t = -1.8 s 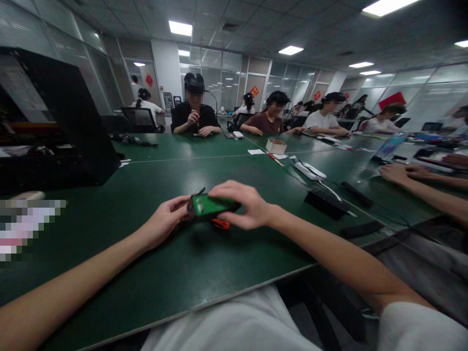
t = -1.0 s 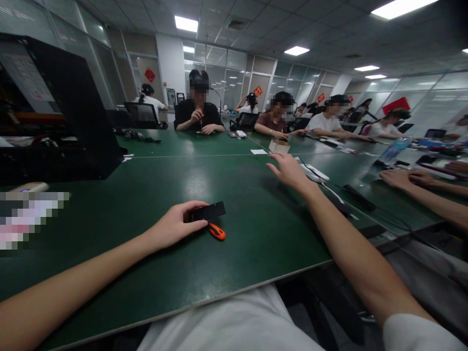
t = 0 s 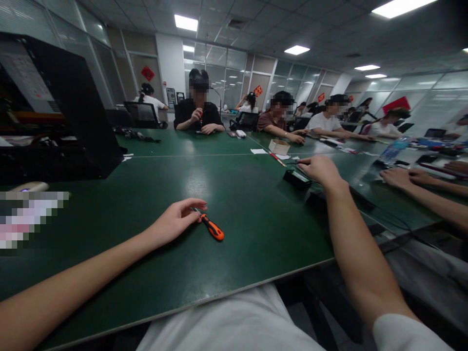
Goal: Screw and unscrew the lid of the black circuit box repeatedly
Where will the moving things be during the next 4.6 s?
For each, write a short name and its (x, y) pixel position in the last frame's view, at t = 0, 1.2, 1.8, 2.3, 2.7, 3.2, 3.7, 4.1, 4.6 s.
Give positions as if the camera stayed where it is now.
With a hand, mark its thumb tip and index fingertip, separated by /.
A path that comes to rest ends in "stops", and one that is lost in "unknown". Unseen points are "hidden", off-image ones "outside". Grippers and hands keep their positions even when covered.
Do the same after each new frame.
flat black box lid: (303, 164) (297, 172) (296, 172) (296, 172) (295, 172) (295, 173) (298, 175) stops
black circuit box base: (316, 202) (316, 202) (316, 202) (316, 202) (316, 202) (316, 202) (316, 202) (291, 196) (217, 233)
flat black box lid: (319, 195) (319, 195) (319, 195) (319, 195) (319, 195) (319, 195) (319, 195) (294, 185) (217, 224)
orange and black screwdriver: (212, 228) (212, 228) (212, 228) (212, 228) (212, 228) (212, 228) (211, 229) (208, 206) (195, 192)
left hand: (204, 214)/(208, 206) (205, 216)/(209, 216) (204, 216)/(208, 216) (204, 217)/(208, 217) (204, 217)/(208, 218) (202, 219)/(210, 215) (201, 226)/(213, 222) (203, 213)/(207, 208) (197, 201)/(197, 191)
right hand: (297, 165)/(297, 163) (297, 176)/(296, 173) (295, 175)/(296, 173) (291, 175)/(293, 172) unknown

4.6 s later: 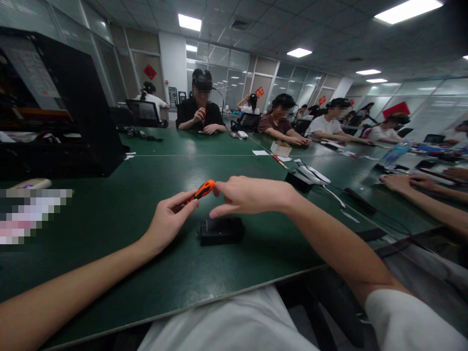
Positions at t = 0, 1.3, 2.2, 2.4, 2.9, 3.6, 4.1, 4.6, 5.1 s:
black circuit box base: (222, 234) (224, 234) (223, 236) (223, 235) (223, 234) (218, 221) stops
flat black box lid: (222, 224) (224, 226) (223, 227) (223, 226) (224, 226) (218, 214) stops
orange and black screwdriver: (200, 192) (241, 193) (234, 200) (232, 201) (232, 201) (244, 180) (239, 180) stops
left hand: (201, 201)/(202, 192) (215, 238)/(223, 216) (215, 237)/(222, 220) (215, 237)/(222, 220) (215, 237)/(222, 219) (212, 222)/(215, 210) stops
right hand: (208, 220)/(221, 203) (236, 204)/(240, 203) (233, 204)/(222, 208) (238, 204)/(220, 210) (229, 200)/(221, 207) (247, 180)/(242, 186) (242, 179)/(234, 184) (241, 173)/(237, 180) (244, 175)/(236, 178)

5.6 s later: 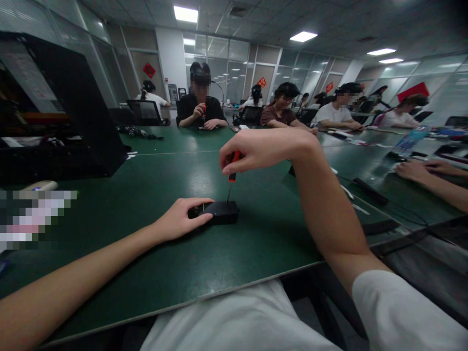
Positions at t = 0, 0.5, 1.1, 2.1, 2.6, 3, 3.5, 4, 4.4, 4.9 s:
black circuit box base: (218, 215) (218, 198) (217, 199) (217, 199) (218, 198) stops
flat black box lid: (218, 208) (218, 191) (218, 192) (217, 192) (219, 191) stops
orange and black screwdriver: (233, 173) (231, 159) (228, 160) (222, 164) (217, 163) (252, 162) (248, 165) (248, 165) (249, 165) (254, 172)
left hand: (213, 215)/(215, 203) (214, 195)/(217, 184) (216, 198)/(215, 191) (217, 201)/(215, 191) (218, 204)/(221, 186) (227, 196)/(225, 188) stops
right hand: (227, 174)/(225, 175) (226, 155)/(226, 156) (226, 161)/(224, 161) (223, 163)/(215, 167) (223, 166)/(207, 168) (254, 164)/(249, 166) (253, 166)/(246, 168) (251, 167)/(246, 165) (255, 165)/(247, 166) (252, 178)/(254, 178)

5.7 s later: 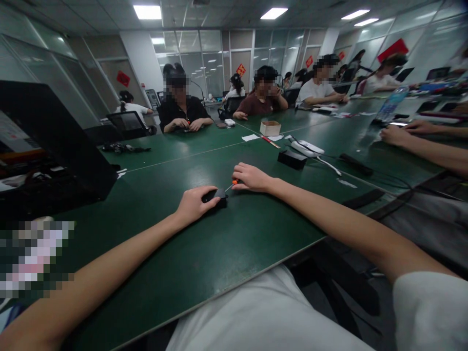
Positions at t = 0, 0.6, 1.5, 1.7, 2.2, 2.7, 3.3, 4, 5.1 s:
flat black box lid: (215, 195) (215, 194) (214, 195) (215, 194) (215, 194) (215, 198) (216, 205) (217, 203) (193, 185)
orange and black screwdriver: (236, 182) (241, 181) (229, 186) (229, 186) (221, 186) (221, 190) (222, 195) (227, 193) (229, 188)
left hand: (219, 198)/(218, 189) (218, 198)/(218, 190) (218, 198)/(218, 190) (218, 198)/(218, 190) (218, 198)/(219, 189) (219, 202)/(221, 191) (220, 209)/(221, 197) (221, 207)/(224, 197) (188, 171)/(203, 177)
right hand: (231, 190)/(235, 181) (236, 191)/(242, 181) (227, 192)/(227, 188) (227, 193)/(227, 189) (222, 188)/(220, 185) (224, 191)/(220, 187) (225, 197)/(221, 194) (227, 197)/(224, 192) (228, 190)/(217, 179)

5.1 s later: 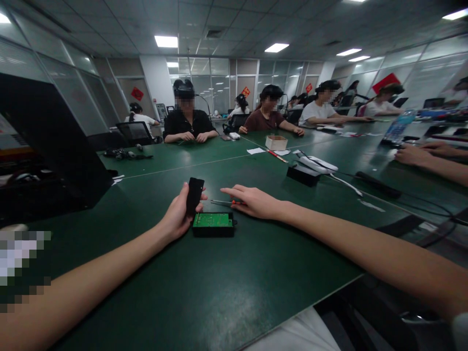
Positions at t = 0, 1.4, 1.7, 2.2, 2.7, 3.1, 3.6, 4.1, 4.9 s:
black circuit box base: (214, 224) (207, 228) (208, 231) (339, 188) (334, 192) (322, 203) stops
flat black box lid: (194, 197) (196, 198) (198, 198) (198, 200) (207, 203) (209, 224) (245, 193) (273, 195) (313, 199)
orange and black screwdriver: (235, 204) hidden hidden (223, 251) stops
left hand: (189, 181)/(205, 189) (195, 188)/(208, 190) (195, 189)/(209, 191) (194, 189)/(207, 192) (212, 196)/(217, 196) (225, 220)/(229, 208) (227, 216)/(231, 211) (227, 217)/(231, 217) (228, 218)/(231, 218)
right hand: (233, 206)/(221, 192) (215, 239)/(198, 221) (221, 239)/(198, 224) (336, 192)/(331, 174) (262, 189)/(252, 167) (222, 224)/(214, 218) (282, 198)/(269, 189) unknown

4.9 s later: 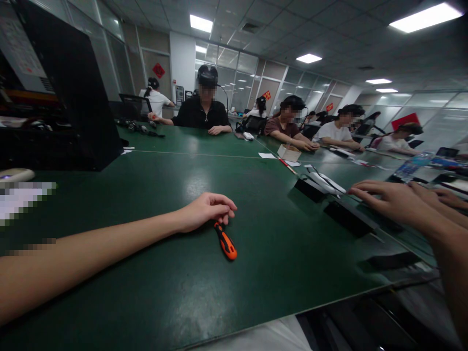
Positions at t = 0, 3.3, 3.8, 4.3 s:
left hand: (234, 211)/(237, 212) (277, 340)/(286, 336) (207, 286)/(229, 289) (187, 257)/(203, 259)

